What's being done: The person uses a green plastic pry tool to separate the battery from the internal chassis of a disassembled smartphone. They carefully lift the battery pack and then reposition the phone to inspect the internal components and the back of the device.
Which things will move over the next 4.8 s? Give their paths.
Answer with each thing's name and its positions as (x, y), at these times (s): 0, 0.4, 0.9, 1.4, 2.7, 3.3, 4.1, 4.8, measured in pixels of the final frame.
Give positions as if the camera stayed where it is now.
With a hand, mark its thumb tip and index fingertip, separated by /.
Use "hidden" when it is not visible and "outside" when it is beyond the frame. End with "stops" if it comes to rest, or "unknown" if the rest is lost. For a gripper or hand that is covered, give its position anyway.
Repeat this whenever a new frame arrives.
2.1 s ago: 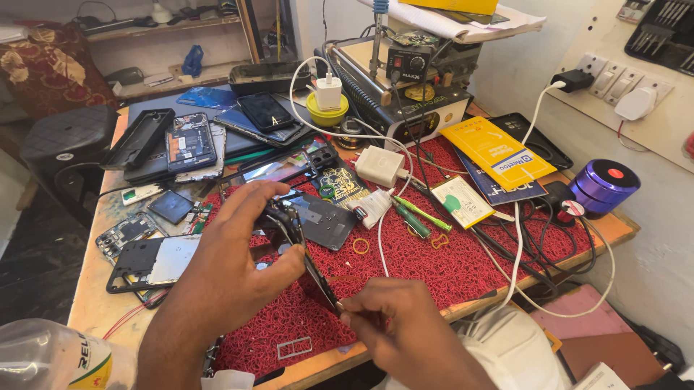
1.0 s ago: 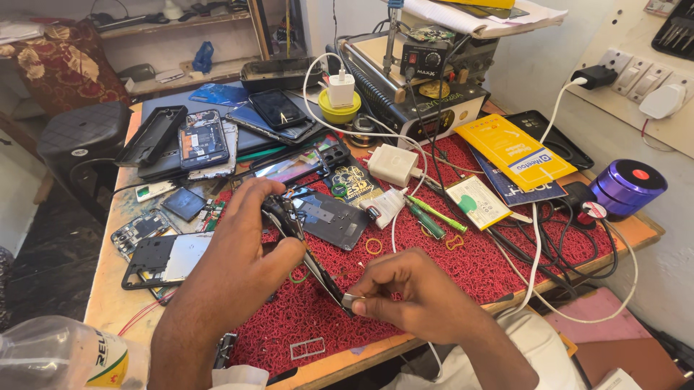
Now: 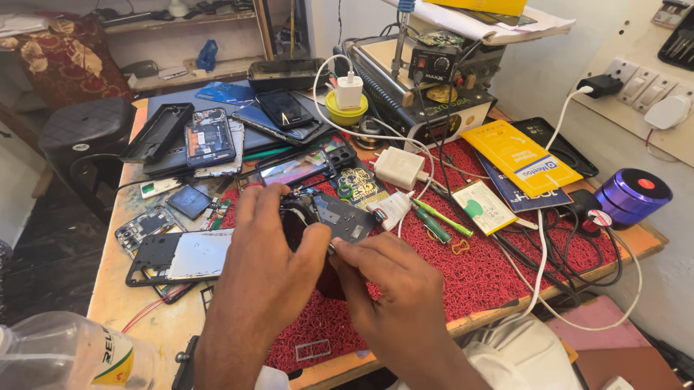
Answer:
dark grey phone chassis plate: (323, 241) (326, 245) (329, 246) (333, 253) (327, 259) (342, 251) (357, 293) (352, 293)
glossy black phone screen: (322, 271) (330, 278) (332, 278) (330, 273) (323, 274) (335, 260) (346, 298) (341, 301)
small metal pry blade: (331, 248) (337, 246) (338, 251) (358, 277) (345, 279) (426, 251) (403, 261) (403, 261)
left hand: (315, 224)/(276, 187) (324, 226)/(279, 186) (321, 227)/(280, 187) (313, 231)/(277, 188) (306, 236)/(278, 190) (345, 266)/(300, 186) (385, 322)/(332, 233) (382, 313)/(331, 272)
right hand: (340, 268)/(337, 248) (342, 261)/(341, 241) (352, 276)/(344, 263) (358, 289)/(363, 280) (366, 304)/(355, 277) (418, 264)/(418, 240) (385, 312)/(367, 277) (385, 308)/(362, 276)

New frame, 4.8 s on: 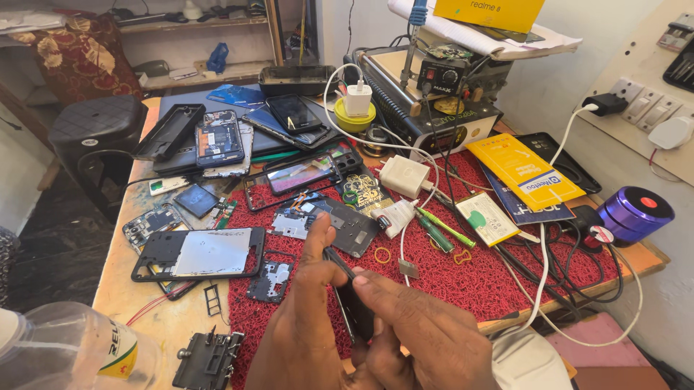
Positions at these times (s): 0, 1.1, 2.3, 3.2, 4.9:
dark grey phone chassis plate: (356, 298) (361, 267) (345, 265) (353, 268) (428, 191)
glossy black phone screen: (345, 305) (345, 298) (333, 289) (335, 343) (369, 303)
left hand: (384, 319)/(336, 276) (345, 320)/(339, 306) (312, 301)/(321, 281) (314, 384)/(313, 372) (367, 322)/(368, 330)
right hand: (387, 314)/(367, 281) (384, 262)/(365, 229) (353, 243)/(337, 222) (350, 247)/(333, 221) (420, 196)/(411, 192)

